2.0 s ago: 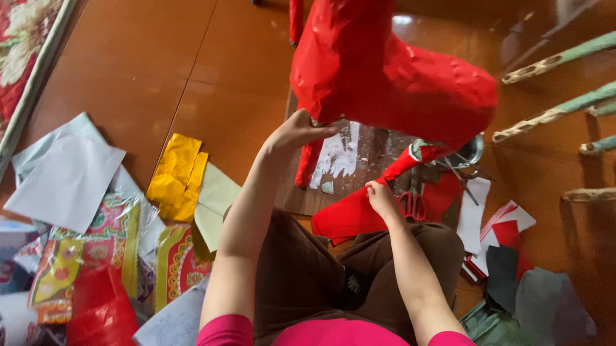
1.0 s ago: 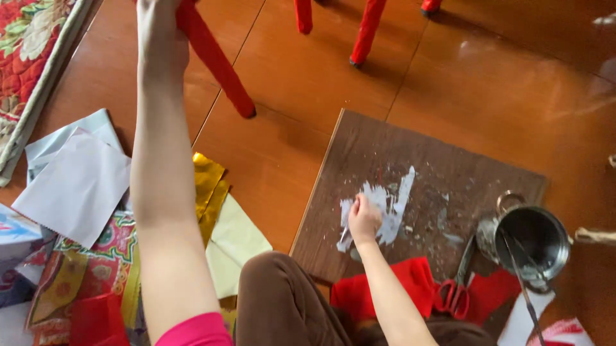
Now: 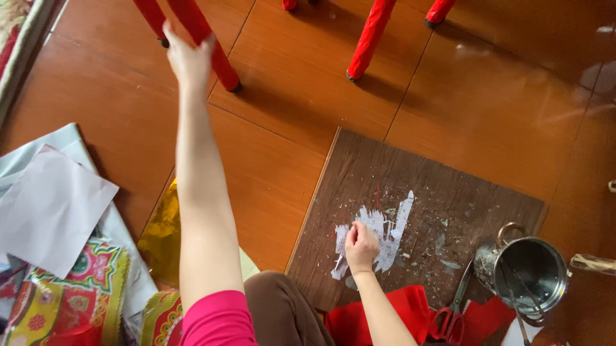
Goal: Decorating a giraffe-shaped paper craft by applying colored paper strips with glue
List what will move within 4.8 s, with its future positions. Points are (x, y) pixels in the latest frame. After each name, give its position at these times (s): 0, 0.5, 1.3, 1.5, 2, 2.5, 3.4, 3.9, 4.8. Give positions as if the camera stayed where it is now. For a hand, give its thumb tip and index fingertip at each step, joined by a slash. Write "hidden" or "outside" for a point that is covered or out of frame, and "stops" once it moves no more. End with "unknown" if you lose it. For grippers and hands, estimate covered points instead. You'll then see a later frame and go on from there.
red paper-covered animal figure: (200, 34) (257, 91) stops
bamboo animal frame with green paper: outside outside outside outside outside outside (529, 265) (507, 292) (464, 203)
left hand: (210, 35)/(168, 18) (356, 325)/(357, 309) (324, 279)/(329, 264) (323, 285)/(330, 270) (314, 300)/(327, 275) (349, 269)/(351, 253) (354, 263)/(358, 250) (353, 273)/(351, 254) (246, 290)/(233, 279)
right hand: (355, 229)/(354, 224) (351, 221)/(356, 213) outside outside outside outside (372, 287)/(396, 262) (439, 314)/(465, 303) (377, 338)/(384, 330)

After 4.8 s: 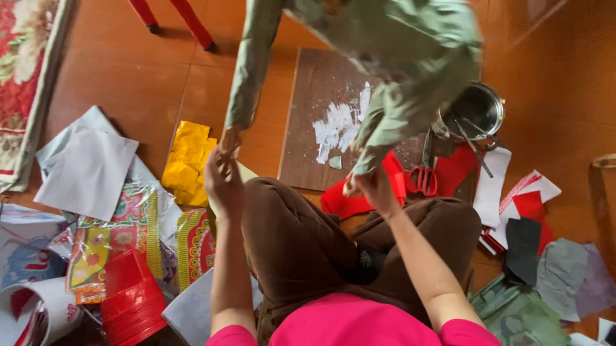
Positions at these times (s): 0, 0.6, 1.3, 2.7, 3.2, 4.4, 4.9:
bamboo animal frame with green paper: (385, 38) (306, 88) (345, 83) (311, 60) (327, 62) (340, 132) (336, 81)
left hand: (233, 158)/(219, 146) (223, 160)/(216, 157) (235, 170)/(226, 159) (219, 121)/(214, 116) (220, 124)/(214, 118) (303, 164)/(312, 160) (264, 122)/(255, 104)
right hand: (351, 176)/(357, 171) (334, 162)/(333, 164) (360, 200)/(357, 203) (332, 134)/(331, 144) (336, 149)/(335, 152) (357, 192)/(357, 194) (345, 168)/(342, 161)

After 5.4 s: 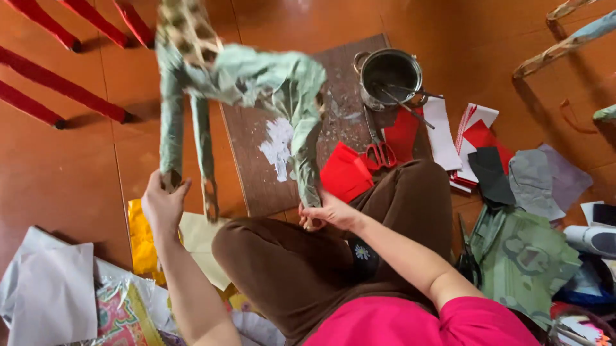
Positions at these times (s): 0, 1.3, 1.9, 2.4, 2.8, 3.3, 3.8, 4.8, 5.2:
bamboo animal frame with green paper: (252, 77) (297, 92) (227, 162) (230, 151) (228, 131) (247, 121) (246, 114) (278, 149) (278, 149)
black paper sheet: (490, 173) (490, 173) (490, 173) (490, 173) (490, 173) (490, 173) (491, 176) (574, 187) (405, 216)
left hand: (194, 181)/(171, 174) (190, 191)/(165, 191) (203, 216)/(198, 213) (291, 223)/(289, 216) (300, 226)/(296, 219) (305, 227)/(302, 220) (307, 225)/(303, 219) (329, 235)/(327, 227) (346, 234)/(340, 223)
right hand: (299, 215)/(302, 186) (289, 184)/(301, 180) (296, 208)/(295, 213) (371, 297)/(348, 287) (487, 344)/(473, 345) (490, 206)/(491, 197) (492, 209)/(495, 199) (556, 195)/(556, 206) (365, 244)/(372, 242)

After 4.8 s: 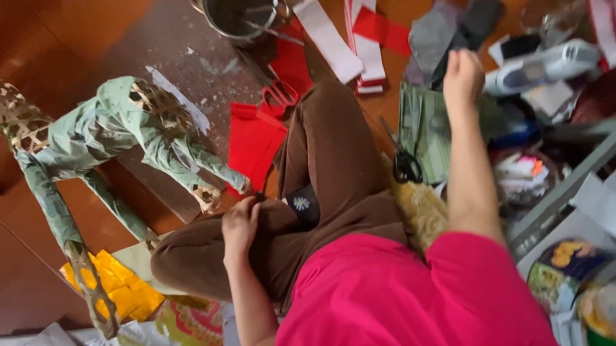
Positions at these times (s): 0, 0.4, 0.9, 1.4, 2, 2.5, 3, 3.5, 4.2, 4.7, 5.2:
bamboo animal frame with green paper: (91, 130) (91, 130) (91, 130) (91, 130) (91, 130) (91, 130) (91, 130) (152, 144) (154, 140) (152, 142) (156, 138)
black paper sheet: (472, 34) (314, 155) (284, 175) (274, 171) (223, 199) (191, 204) (196, 198) (210, 191) (220, 186) (218, 177) (215, 176)
black paper sheet: hidden (350, 137) (315, 139) (353, 131) (397, 123) stops
left hand: (258, 205)/(254, 198) (277, 193)/(271, 182) (271, 188)/(270, 188) (250, 189)/(261, 190) (208, 217)/(214, 205) (207, 213)/(210, 201) (196, 195)/(187, 198) (183, 190)/(174, 185) (190, 173)/(177, 167) (197, 171)/(179, 164) (201, 170)/(185, 161)
right hand: (456, 52)/(460, 64) (287, 203)/(293, 197) (325, 163)/(329, 159) (343, 117)/(337, 107) (233, 173)/(216, 156) (193, 193)/(196, 189) (183, 189)/(191, 181) (186, 181)/(191, 173) (191, 178)/(195, 173) (245, 165)/(242, 165) (211, 179)/(213, 169)

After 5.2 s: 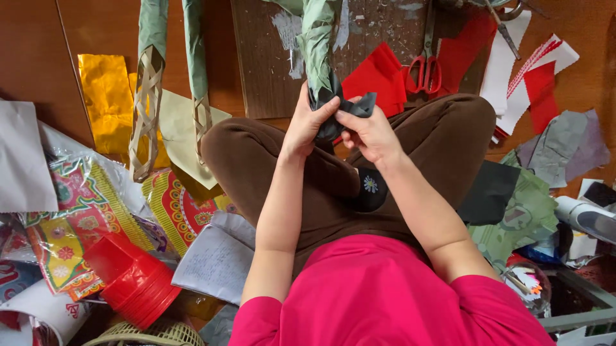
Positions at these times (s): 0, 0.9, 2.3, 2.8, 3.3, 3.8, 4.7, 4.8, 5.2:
bamboo animal frame with green paper: (318, 29) outside outside outside stops
black paper sheet: (337, 113) (328, 122) (300, 129) (338, 115) stops
long red paper strip with white back: (502, 65) (502, 65) (502, 65) outside (582, 234) (503, 225) (402, 204) (403, 201) (504, 72)
long red paper strip with white back: hidden hidden hidden hidden hidden hidden (515, 269) (502, 252) (449, 202)
left hand: (339, 100)/(318, 74) (341, 105)/(324, 80) (298, 101)/(297, 93) (293, 113)/(278, 93) (456, 232)/(489, 207) (368, 202)/(386, 189) (369, 179)/(367, 178) (368, 176)/(370, 172) (358, 174)/(369, 170)
right hand: (337, 115)/(344, 107) (333, 112)/(336, 110) (489, 111)/(498, 114) outside outside outside (380, 186)/(381, 172) (380, 177)/(384, 175) (523, 28)/(517, 36)

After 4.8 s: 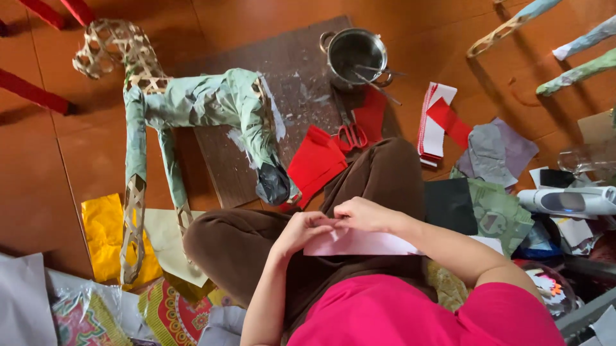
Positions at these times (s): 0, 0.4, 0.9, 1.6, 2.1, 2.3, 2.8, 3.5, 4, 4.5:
bamboo animal frame with green paper: (197, 101) (197, 101) (197, 101) (197, 101) (197, 101) (197, 101) (197, 101) (197, 101) (197, 101) (192, 122)
long red paper strip with white back: (364, 242) (387, 121) (405, 115) (368, 116) (291, 173) (296, 172) (297, 175) (295, 173) stops
long red paper strip with white back: (404, 246) (356, 222) (358, 209) (330, 210) stops
left hand: (328, 232)/(329, 227) (320, 233)/(328, 226) (320, 228)/(323, 224) (288, 212)/(288, 206) (226, 216)/(254, 198) (254, 197)/(257, 198) (249, 197)/(253, 200) (258, 195)/(257, 194) (261, 192)/(260, 183) (288, 187)/(267, 178)
right hand: (337, 228)/(341, 226) (381, 94)/(381, 99) (345, 69)/(343, 63) (333, 106)/(322, 93) (257, 202)/(239, 190) (270, 206)/(255, 181) (293, 188)/(294, 182) (278, 189)/(283, 176) (274, 185)/(281, 196) (290, 186)/(282, 180)

